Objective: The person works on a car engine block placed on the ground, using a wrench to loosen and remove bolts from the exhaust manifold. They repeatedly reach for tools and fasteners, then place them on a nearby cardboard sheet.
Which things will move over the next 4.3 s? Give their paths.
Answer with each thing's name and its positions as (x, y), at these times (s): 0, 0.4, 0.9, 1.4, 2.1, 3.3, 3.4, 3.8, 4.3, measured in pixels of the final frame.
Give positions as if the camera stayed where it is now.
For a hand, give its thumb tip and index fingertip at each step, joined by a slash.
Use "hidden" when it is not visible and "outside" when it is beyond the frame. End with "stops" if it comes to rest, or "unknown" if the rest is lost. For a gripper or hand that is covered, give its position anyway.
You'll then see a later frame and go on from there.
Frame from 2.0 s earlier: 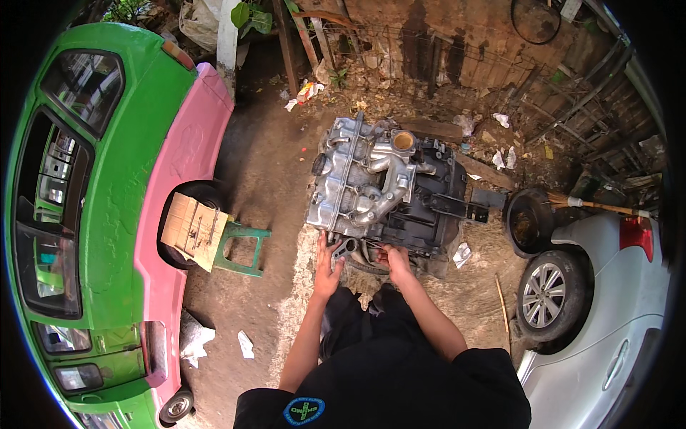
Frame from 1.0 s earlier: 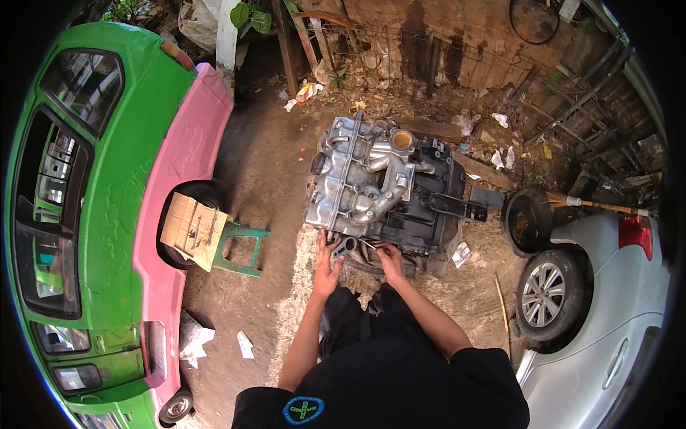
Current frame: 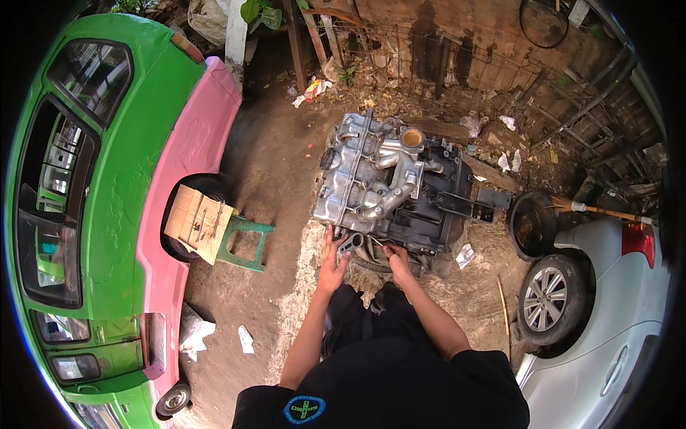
small silver wrench: (378, 243) (378, 246) (361, 254) (378, 245) (378, 246) (379, 243) (379, 243) (379, 244) (365, 256)
right hand: (383, 247)/(378, 248) (386, 247)/(379, 249) (365, 250)/(361, 251) (386, 246)/(383, 250) (386, 245)/(382, 248) (387, 243)/(383, 247) (387, 244)/(383, 248) (386, 244)/(383, 248) (369, 254)/(366, 252)

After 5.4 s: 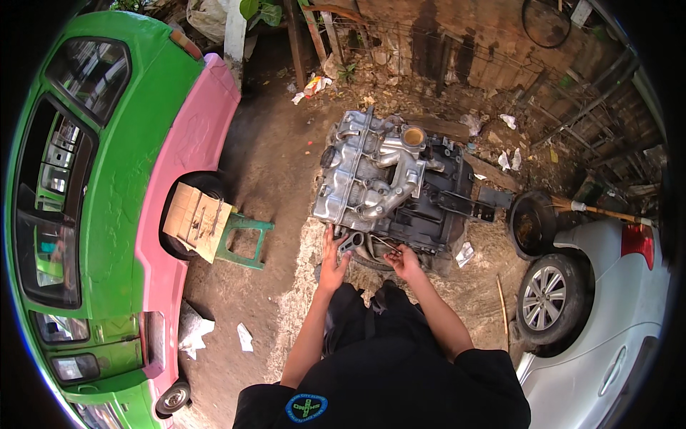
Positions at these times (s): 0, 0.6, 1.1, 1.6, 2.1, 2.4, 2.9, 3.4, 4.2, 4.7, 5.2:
small silver wrench: (385, 245) (382, 242) (374, 243) (364, 253) (383, 243) (382, 241) (367, 243) (373, 251) (382, 241) (381, 243) (366, 248)
right hand: (397, 244)/(394, 247) (393, 244)/(389, 244) (385, 239)/(379, 239) (371, 253)/(364, 250) (394, 246)/(386, 242) (395, 244)/(387, 242) (375, 235)/(372, 236) (382, 250)/(375, 251) (393, 244)/(384, 241) (388, 242)/(384, 242) (368, 240)/(366, 243)

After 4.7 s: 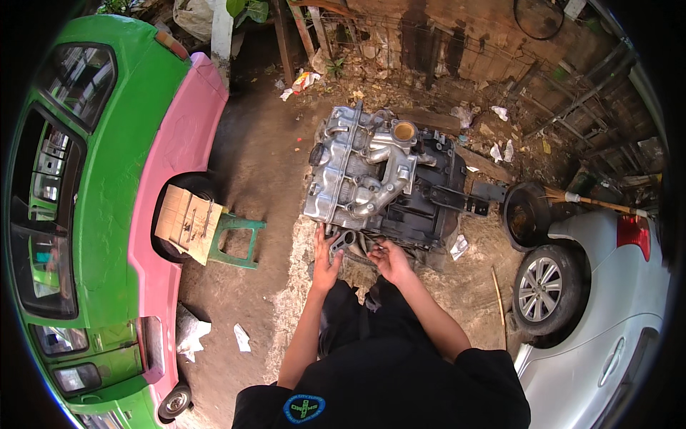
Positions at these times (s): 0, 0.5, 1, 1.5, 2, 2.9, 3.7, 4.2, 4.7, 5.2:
small silver wrench: (374, 243) (359, 248) (361, 256) (374, 249) (400, 234) (406, 209) stops
left hand: (342, 252)/(338, 235) (341, 252)/(338, 234) (342, 251)/(338, 234) (343, 268)/(337, 246) (361, 257)/(362, 251) (356, 227)/(361, 232) stops
right hand: (381, 242)/(377, 242) (360, 241)/(358, 244) (368, 250)/(365, 246) (382, 250)/(376, 251) (419, 234)/(410, 234) (419, 212)/(409, 207) stops

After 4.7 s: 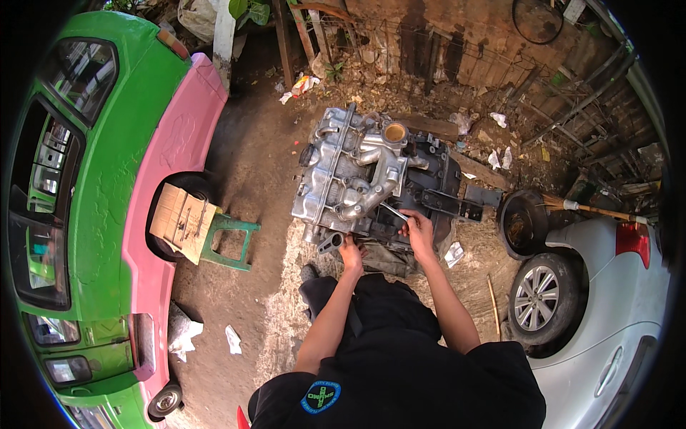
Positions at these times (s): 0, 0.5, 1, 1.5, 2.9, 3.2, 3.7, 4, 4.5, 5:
small silver wrench: (396, 212) (396, 213) (395, 211) (395, 212) (372, 261) (368, 251) (365, 248) (367, 250) (350, 257) (368, 251)
small dark bolts: hidden hidden hidden hidden (332, 260) (329, 269) (330, 277) (331, 281) (330, 282) (330, 267)
left hand: (347, 231)/(354, 241) (345, 230)/(352, 236) (341, 228)/(352, 236) (345, 231)/(350, 236) (333, 258)/(338, 259) (328, 270)/(335, 269) (330, 278)/(335, 277) (328, 281)/(334, 281) (328, 281)/(334, 281) (329, 270)/(335, 268)
right hand: (409, 216)/(399, 212) (409, 216)/(399, 212) (409, 215)/(399, 211) (409, 215)/(398, 210) (385, 266)/(382, 265) (374, 255)/(378, 259) (371, 251)/(376, 255) (377, 252)/(377, 255) (353, 255)/(352, 250) (379, 252)/(372, 250)

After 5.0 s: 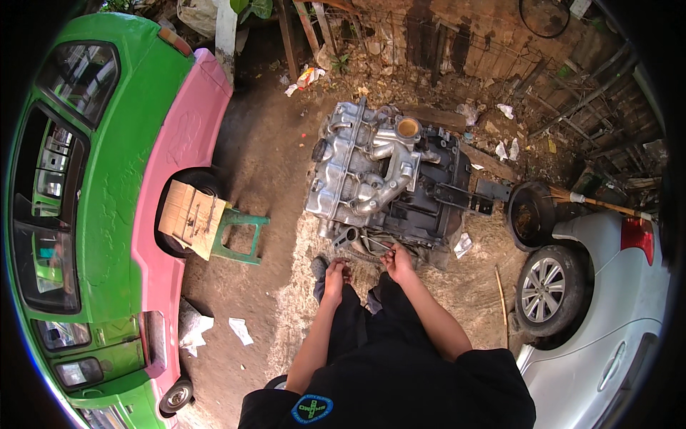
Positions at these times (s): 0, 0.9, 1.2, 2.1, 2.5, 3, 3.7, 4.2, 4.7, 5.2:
small silver wrench: (379, 243) (369, 241) (360, 251) (376, 242) (376, 242) (377, 242) (374, 252) (400, 247) (411, 244) (407, 246)
left hand: (342, 263)/(347, 261) (344, 250)/(337, 236) (343, 250)/(335, 236) (344, 254)/(334, 236) (341, 256)/(334, 236) (342, 256)/(334, 236) (346, 251)/(349, 253) (364, 228)/(369, 236) (360, 227)/(364, 232) (364, 244)/(369, 252)
right hand: (390, 245)/(383, 243) (381, 238)/(375, 239) (363, 252)/(357, 251) (386, 244)/(390, 248) (385, 246)/(387, 249) (389, 244)/(388, 248) (384, 253)/(379, 249) (410, 254)/(404, 246) (423, 254)/(417, 245) (415, 259)/(412, 244)

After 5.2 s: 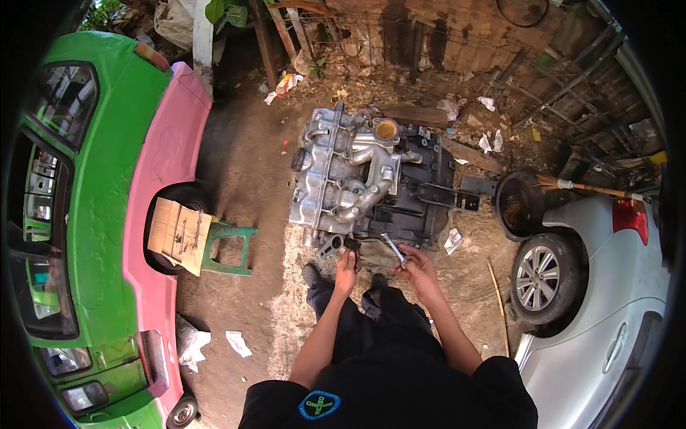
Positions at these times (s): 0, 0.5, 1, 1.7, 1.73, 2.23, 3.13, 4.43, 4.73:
small silver wrench: (394, 249) (378, 271) (362, 234) (275, 246) (268, 248) (205, 274) (152, 247) (212, 240) (215, 238)
dark metal bracket plate: (352, 245) (358, 265) (355, 266) (272, 271) (266, 272) (210, 295) (155, 266) (204, 250) (207, 250)
small dark bolts: hidden hidden hidden hidden hidden (202, 314) (149, 272) (195, 251) (196, 252)
left hand: (351, 250)/(357, 257) (356, 278)/(361, 284) (348, 281)/(349, 280) (255, 308)/(266, 316) (251, 309)/(262, 318) (199, 314)/(207, 313) (147, 273)/(153, 273) (198, 252)/(196, 249) (199, 252)/(197, 248)
right hand: (404, 261)/(400, 247) (385, 264)/(374, 269) (359, 262)/(359, 263) (279, 274)/(283, 277) (273, 276)/(277, 278) (213, 297)/(218, 297) (154, 267)/(159, 269) (204, 251)/(206, 255) (207, 251)/(210, 254)

